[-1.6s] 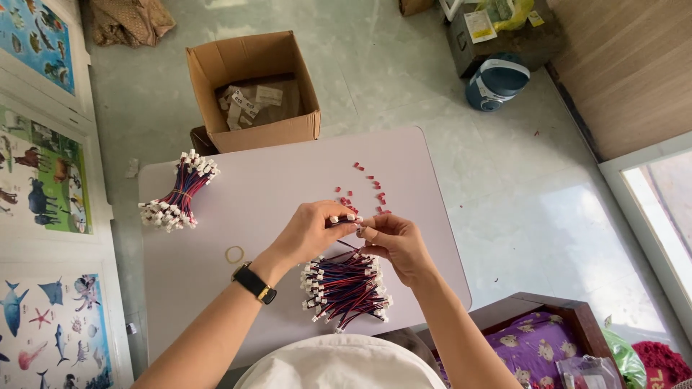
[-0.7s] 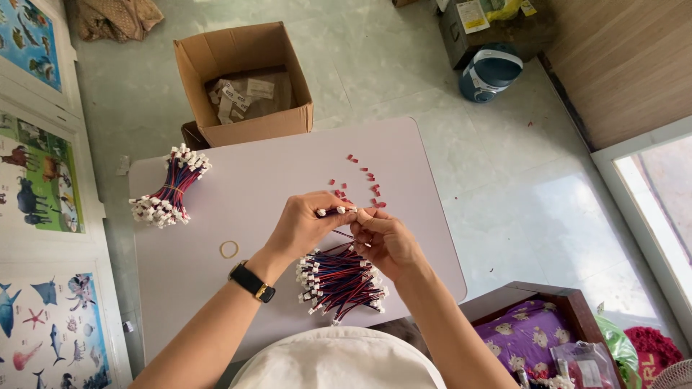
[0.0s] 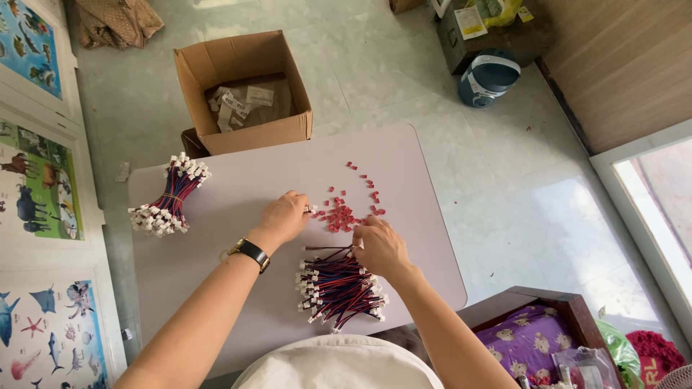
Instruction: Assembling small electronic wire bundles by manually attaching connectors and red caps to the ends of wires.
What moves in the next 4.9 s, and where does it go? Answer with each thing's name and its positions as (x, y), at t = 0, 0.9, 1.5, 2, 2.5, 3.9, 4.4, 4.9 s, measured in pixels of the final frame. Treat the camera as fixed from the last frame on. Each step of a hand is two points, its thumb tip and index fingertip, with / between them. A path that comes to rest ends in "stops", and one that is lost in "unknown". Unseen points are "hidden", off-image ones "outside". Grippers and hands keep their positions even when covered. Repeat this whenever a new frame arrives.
small bunch of red and blue wires with white connectors: (308, 210) (336, 226) (330, 219) (328, 214) (295, 198) (347, 221) (344, 216) (344, 214)
single wire with white connectors: hidden hidden hidden hidden (340, 245) (356, 236) hidden hidden
left hand: (304, 216)/(304, 211) (349, 238)/(353, 229) (341, 226)/(347, 217) (348, 221)/(344, 215) (301, 206)/(298, 210) (360, 229)/(359, 217) (353, 224)/(355, 214) (358, 220)/(357, 216)
right hand: (357, 248)/(356, 245) (355, 235)/(355, 217) (351, 215)/(348, 221) (353, 209)/(348, 213) (353, 237)/(352, 232) (368, 215)/(366, 217) (361, 217)/(361, 220) (363, 213)/(360, 219)

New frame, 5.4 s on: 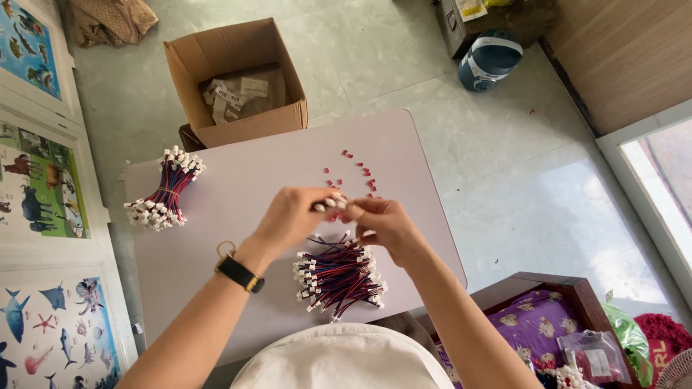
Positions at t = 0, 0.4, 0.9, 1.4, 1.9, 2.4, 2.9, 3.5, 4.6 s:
small bunch of red and blue wires with white connectors: (327, 204) (320, 160) (339, 194) (316, 201) (329, 202) (326, 201) (318, 197) (312, 206) (317, 208)
left hand: (340, 208)/(344, 196) (325, 174)/(328, 162) (354, 204)/(349, 200) (336, 212)/(336, 210) (346, 214)/(344, 216) (345, 209)/(344, 206) (320, 211)/(314, 203) (328, 219)/(325, 215) (334, 219)/(330, 218)
right hand: (349, 207)/(346, 209) (367, 254)/(367, 252) (357, 200)/(352, 207) (347, 209)/(346, 195) (351, 206)/(347, 211) (351, 200)/(345, 204) (349, 237)/(346, 238) (335, 211)/(334, 213) (344, 205)/(341, 214)

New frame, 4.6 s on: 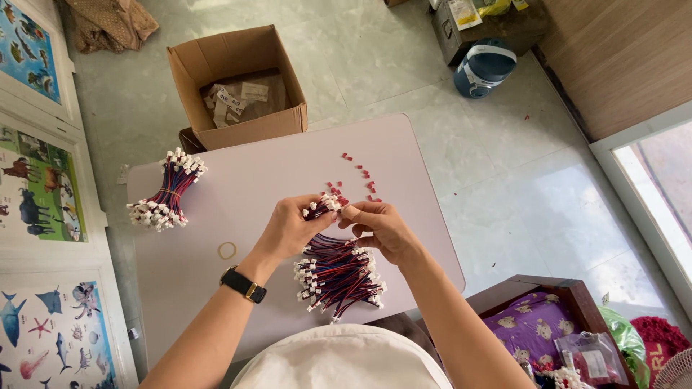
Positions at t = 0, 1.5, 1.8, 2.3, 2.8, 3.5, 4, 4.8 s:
small bunch of red and blue wires with white connectors: (319, 207) (329, 183) (325, 193) (319, 201) (322, 201) (314, 172) (332, 184) (327, 217)
left hand: (335, 218)/(332, 217) (324, 192)/(318, 190) (340, 207)/(335, 201) (335, 215)/(325, 219) (341, 211)/(328, 221) (323, 183)/(315, 183) (321, 187)/(328, 183) (341, 220)/(342, 218)
right hand: (345, 205)/(342, 214) (348, 231)/(344, 230) (344, 198)/(338, 208) (343, 207)/(347, 192) (344, 203)/(340, 210) (365, 242)/(365, 241) (366, 238)/(362, 230) (345, 223)/(354, 208)

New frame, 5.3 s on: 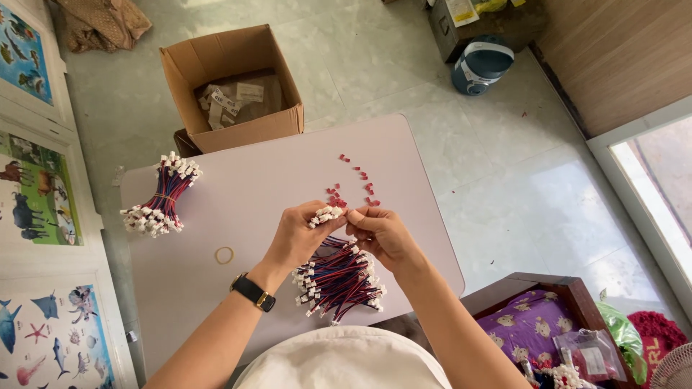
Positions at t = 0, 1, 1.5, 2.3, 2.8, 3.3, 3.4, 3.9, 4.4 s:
small bunch of red and blue wires with white connectors: (324, 216) (345, 173) (332, 206) (323, 210) (324, 208) (303, 182) (302, 173) (351, 150) (337, 196)
left hand: (346, 221)/(340, 227) (343, 183)/(339, 177) (338, 214)/(349, 203) (339, 222)/(341, 212) (340, 216)/(338, 217) (320, 186)/(313, 203) (318, 173)/(312, 194) (341, 157)/(340, 153) (353, 211)/(342, 217)
right hand: (351, 213)/(349, 217) (357, 242)/(354, 236) (353, 205)/(345, 204) (346, 210)/(343, 218) (344, 205)/(341, 212) (351, 241)/(358, 228) (358, 257)/(362, 255) (363, 234)/(364, 225) (361, 209)/(363, 194)

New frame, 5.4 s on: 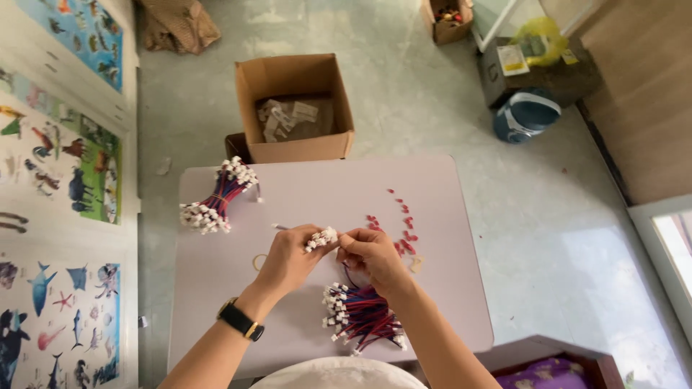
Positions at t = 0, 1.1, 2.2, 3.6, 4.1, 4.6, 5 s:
small bunch of red and blue wires with white connectors: (320, 240) (280, 237) (323, 195) (393, 235) (386, 243) (363, 209) (408, 188)
single wire with white connectors: (346, 263) (315, 232) hidden hidden hidden hidden hidden
left hand: (336, 246)/(332, 245) (296, 249)/(291, 258) (322, 204)/(322, 200) (407, 251)/(401, 253) (396, 258)/(395, 256) (374, 219)/(365, 235) (405, 189)/(401, 186)
right hand: (342, 237)/(340, 243) (327, 237)/(319, 225) (408, 262)/(399, 264) (413, 245)/(412, 231) (406, 243)/(398, 247) (400, 293)/(402, 279) (409, 285)/(407, 284)

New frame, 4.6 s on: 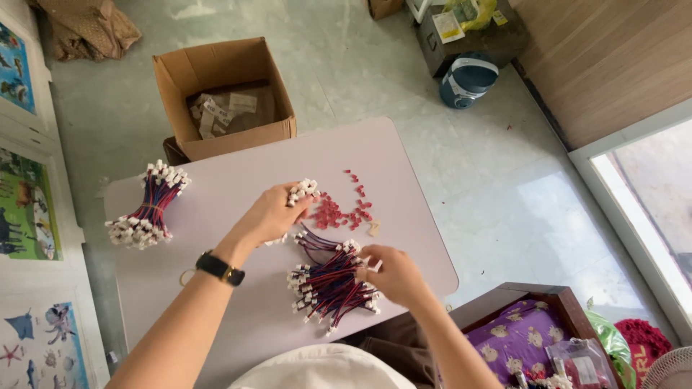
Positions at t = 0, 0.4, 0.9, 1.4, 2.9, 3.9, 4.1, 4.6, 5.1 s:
small bunch of red and blue wires with white connectors: (301, 193) (356, 167) (368, 208) (353, 223) (362, 173) (361, 221) (359, 225) (361, 228) (352, 166)
left hand: (313, 202)/(307, 220) (352, 168)/(348, 166) (378, 218)/(369, 222) (368, 234)/(359, 240) (350, 172)/(355, 174) (370, 232)/(371, 226) (369, 233)/(373, 225) (368, 234)/(373, 228) (354, 181)/(347, 178)
right hand: (359, 273)/(360, 258) (363, 262)/(362, 261) (382, 218)/(375, 226) (367, 224)/(364, 227) (373, 257)/(373, 262) (381, 224)/(380, 213) (379, 225)/(375, 227) (379, 222)/(372, 225) (374, 280)/(379, 279)

